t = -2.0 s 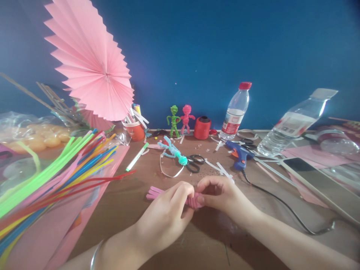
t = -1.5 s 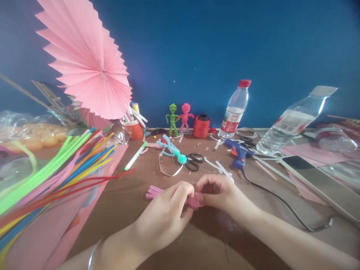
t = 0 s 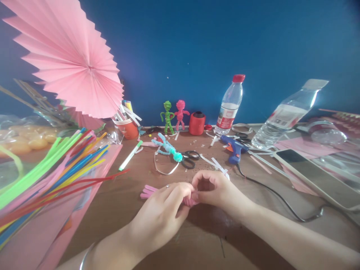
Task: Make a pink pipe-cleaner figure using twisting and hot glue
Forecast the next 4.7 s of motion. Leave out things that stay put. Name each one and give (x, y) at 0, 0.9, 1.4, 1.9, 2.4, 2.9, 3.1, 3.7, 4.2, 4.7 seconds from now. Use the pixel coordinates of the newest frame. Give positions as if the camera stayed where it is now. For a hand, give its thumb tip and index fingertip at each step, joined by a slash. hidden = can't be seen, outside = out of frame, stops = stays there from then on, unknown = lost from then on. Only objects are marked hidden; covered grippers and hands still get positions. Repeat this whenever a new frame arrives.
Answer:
right hand: (189, 201)/(195, 191) (191, 201)/(193, 190) (190, 196)/(194, 189) (191, 197)/(194, 189) (192, 196)/(194, 191) (192, 194)/(193, 190) (191, 194)/(194, 189) (194, 190)/(194, 186) (190, 197)/(192, 189) (193, 195)/(194, 187)

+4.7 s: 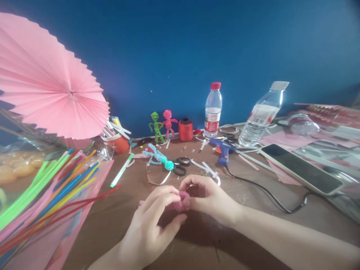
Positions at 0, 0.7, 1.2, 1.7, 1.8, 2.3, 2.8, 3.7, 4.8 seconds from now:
pink pipe-cleaner bundle with knotted head: (180, 203) (181, 201) (181, 197) (179, 206) (179, 205) (181, 204) (184, 205) (187, 207) (186, 207)
left hand: (175, 209)/(181, 203) (176, 207)/(180, 203) (173, 203)/(180, 203) (177, 192)/(172, 199) (177, 192)/(173, 198) (177, 194)/(174, 201) (179, 197)/(179, 201) (182, 199)/(181, 203) (183, 197)/(179, 199)
right hand: (180, 205)/(182, 196) (180, 204)/(182, 196) (181, 199)/(181, 190) (183, 193)/(181, 184) (183, 196)/(181, 182) (185, 199)/(176, 194) (186, 197)/(176, 194) stops

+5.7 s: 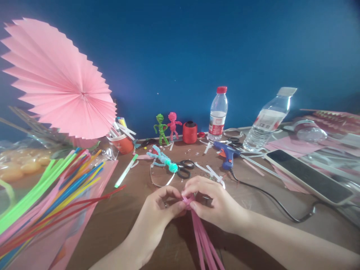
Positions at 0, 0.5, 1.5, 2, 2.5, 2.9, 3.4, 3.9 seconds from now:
left hand: (189, 201)/(182, 200) (189, 199)/(179, 195) (190, 200)/(181, 201) (191, 203)/(179, 197) (191, 204)/(179, 195) (192, 204)/(179, 195) (191, 203)/(179, 196) (190, 203)/(176, 195)

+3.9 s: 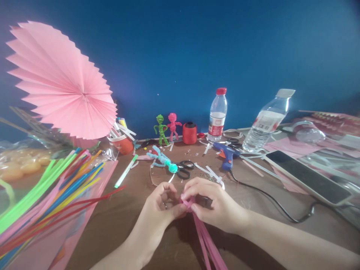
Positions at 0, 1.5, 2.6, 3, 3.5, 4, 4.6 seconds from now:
pink pipe-cleaner bundle with knotted head: (194, 214) (194, 213) (195, 214) (195, 216) (194, 213) (194, 208) (193, 205)
left hand: (190, 203)/(176, 195) (189, 201)/(167, 171) (190, 207)/(176, 178) (191, 209)/(177, 181) (189, 203)/(178, 185) (164, 186)/(172, 185) (163, 187)/(169, 187)
right hand: (194, 206)/(183, 204) (195, 206)/(182, 203) (194, 207)/(182, 205) (193, 208)/(182, 207) (189, 205)/(182, 202) (191, 196)/(185, 187) (195, 192)/(188, 186)

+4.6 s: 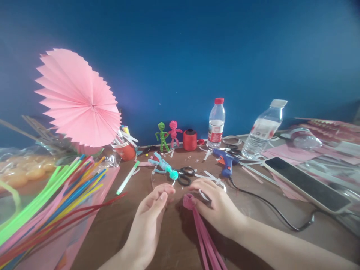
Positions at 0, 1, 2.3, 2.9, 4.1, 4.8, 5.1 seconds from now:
left hand: (165, 193)/(170, 193) (173, 196)/(170, 204) (172, 196)/(172, 202) (174, 196)/(173, 202) (167, 191)/(166, 205) (169, 189)/(165, 200) (172, 192)/(169, 199)
right hand: (196, 198)/(189, 192) (194, 201)/(188, 197) (196, 202)/(188, 198) (195, 201)/(188, 197) (196, 202)/(189, 198) (195, 204)/(187, 201) (195, 204)/(187, 200)

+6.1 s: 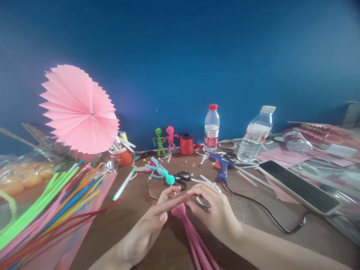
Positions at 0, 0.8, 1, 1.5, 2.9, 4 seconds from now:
left hand: (167, 210)/(184, 197) (166, 211)/(186, 202) (162, 207)/(183, 200) (167, 214)/(186, 198) (162, 209)/(187, 204) (153, 198)/(181, 196)
right hand: (191, 200)/(189, 199) (198, 200)/(198, 206) (200, 190)/(200, 196) (195, 199)/(191, 201) (195, 201)/(193, 212) (197, 200)/(197, 208)

